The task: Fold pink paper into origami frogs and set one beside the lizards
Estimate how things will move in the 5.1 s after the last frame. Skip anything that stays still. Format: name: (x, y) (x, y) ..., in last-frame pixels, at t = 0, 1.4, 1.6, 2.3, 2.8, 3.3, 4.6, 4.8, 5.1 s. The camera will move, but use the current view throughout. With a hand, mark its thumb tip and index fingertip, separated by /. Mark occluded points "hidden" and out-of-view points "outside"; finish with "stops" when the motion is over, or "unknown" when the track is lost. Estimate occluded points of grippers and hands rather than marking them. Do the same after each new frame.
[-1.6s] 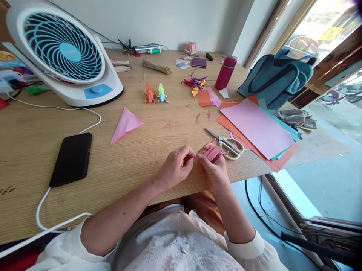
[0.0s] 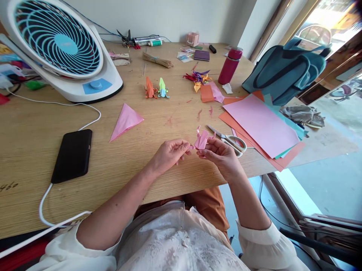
pink origami frog: (201, 141) (180, 119) (178, 125) (178, 124) (179, 124) (180, 125) (173, 114) (173, 111) (170, 104)
left hand: (192, 144)/(193, 151) (178, 130)/(175, 134) (176, 132)/(175, 134) (175, 137)/(175, 138) (174, 134)/(175, 137) (174, 139)/(178, 138) (170, 137)/(176, 127) (171, 133)/(174, 124) (171, 120)/(172, 118)
right hand: (203, 151)/(204, 142) (190, 128)/(188, 129) (192, 131)/(189, 131) (190, 133)/(187, 133) (193, 133)/(189, 133) (192, 137)/(187, 136) (188, 130)/(183, 122) (186, 126)/(182, 118) (185, 120)/(181, 110)

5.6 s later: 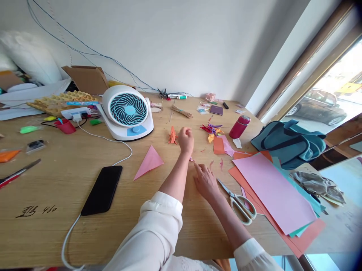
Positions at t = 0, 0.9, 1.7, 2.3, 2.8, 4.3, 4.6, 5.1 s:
pink folded paper triangle: (150, 162) hidden (205, 176) (210, 193) (211, 199) (204, 201) stops
white-handled scissors: (235, 199) (232, 193) (236, 185) stops
right hand: (197, 175)/(194, 164) (239, 202)/(236, 195) (211, 191)/(207, 192) (221, 208)/(222, 192) (223, 208)/(221, 195) (218, 215)/(214, 200) (217, 215)/(213, 201) (216, 217)/(212, 211)

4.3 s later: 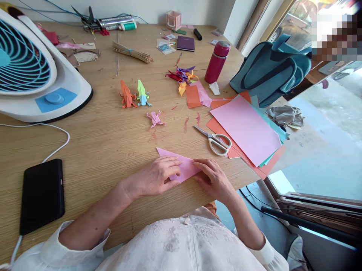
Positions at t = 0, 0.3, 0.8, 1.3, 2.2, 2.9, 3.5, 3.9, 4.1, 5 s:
pink folded paper triangle: (181, 166) (181, 167) (179, 168) (179, 170) (181, 171) (180, 171) (181, 172) (180, 164) (179, 167) (168, 168)
left hand: (178, 183)/(181, 177) (176, 188)/(183, 173) (175, 173)/(179, 174) (178, 177)/(180, 180) (178, 163)/(175, 169) (176, 160)/(176, 163) (179, 161)/(181, 162) (195, 168)/(191, 167) (193, 167)/(191, 169) (198, 173)/(200, 175)
right hand: (197, 176)/(191, 163) (195, 176)/(190, 164) (195, 177)/(190, 173) (197, 176)/(193, 176) (205, 172)/(205, 174) (203, 170)/(205, 171) (200, 171)/(203, 170) (201, 172)/(203, 171) (201, 173)/(203, 168) (201, 175)/(202, 172)

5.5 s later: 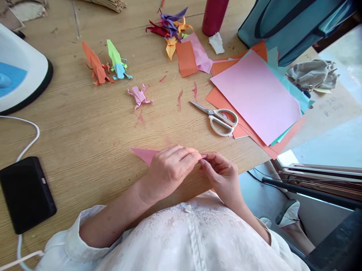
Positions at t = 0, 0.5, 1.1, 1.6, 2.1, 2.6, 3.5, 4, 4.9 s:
pink folded paper triangle: (156, 158) (158, 153) (156, 155) (156, 154) (160, 147) (161, 151) (149, 155) (148, 153) (150, 150)
left hand: (195, 161)/(200, 159) (195, 160)/(199, 157) (192, 155)/(195, 159) (190, 158)/(194, 162) (190, 158)/(191, 163) (190, 163)/(198, 160) (183, 166)/(190, 166) (185, 162)/(192, 166) (187, 163)/(187, 166)
right hand: (200, 161)/(197, 159) (200, 158)/(195, 157) (199, 160)/(194, 159) (196, 161)/(196, 159) (198, 164)/(196, 162) (197, 162)/(197, 158) (191, 166)/(185, 164) (190, 167)/(185, 166) (188, 170)/(186, 166)

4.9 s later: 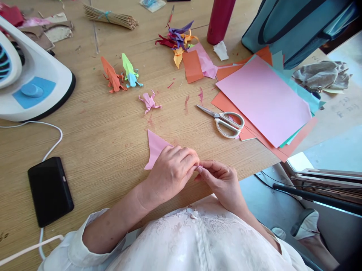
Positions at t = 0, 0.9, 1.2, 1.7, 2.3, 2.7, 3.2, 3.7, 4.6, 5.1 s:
pink folded paper triangle: (160, 150) (155, 157) (151, 160) (153, 161) (175, 173) (176, 175) (177, 176) (179, 174) (179, 174) (178, 169)
left hand: (194, 163)/(195, 166) (195, 164)/(198, 167) (195, 163)/(196, 168) (191, 165)/(187, 169) (181, 161)/(177, 167) (185, 162)/(178, 167) (188, 164)/(186, 166) (187, 162)/(184, 169) (188, 163)/(183, 170) (192, 159)/(186, 162)
right hand: (196, 170)/(194, 166) (198, 168)/(197, 167) (197, 168)/(197, 167) (199, 166)/(198, 168) (205, 163)/(204, 168) (208, 162)/(207, 167) (209, 163)/(207, 168) (202, 168)/(204, 168) (203, 169)/(204, 175) (212, 173)/(201, 165)

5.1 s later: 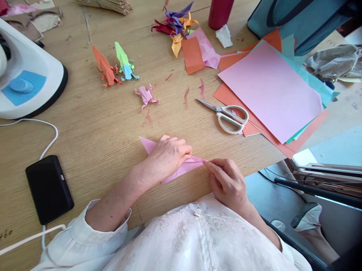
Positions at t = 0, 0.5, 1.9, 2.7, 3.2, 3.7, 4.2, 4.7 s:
pink folded paper triangle: (178, 167) (176, 165) (174, 167) (171, 162) (170, 162) (170, 162) (168, 158) (168, 157)
left hand: (192, 156)/(186, 159) (189, 154)/(187, 156) (189, 155)/(186, 155) (172, 148)/(165, 150) (172, 148)/(165, 149) (172, 147)/(168, 145) (169, 164)/(174, 153) (172, 169)/(179, 154)
right hand: (214, 171)/(202, 164) (209, 174)/(197, 163) (203, 173)/(194, 163) (205, 171)/(192, 158) (202, 168)/(190, 155) (199, 168)/(189, 154) stops

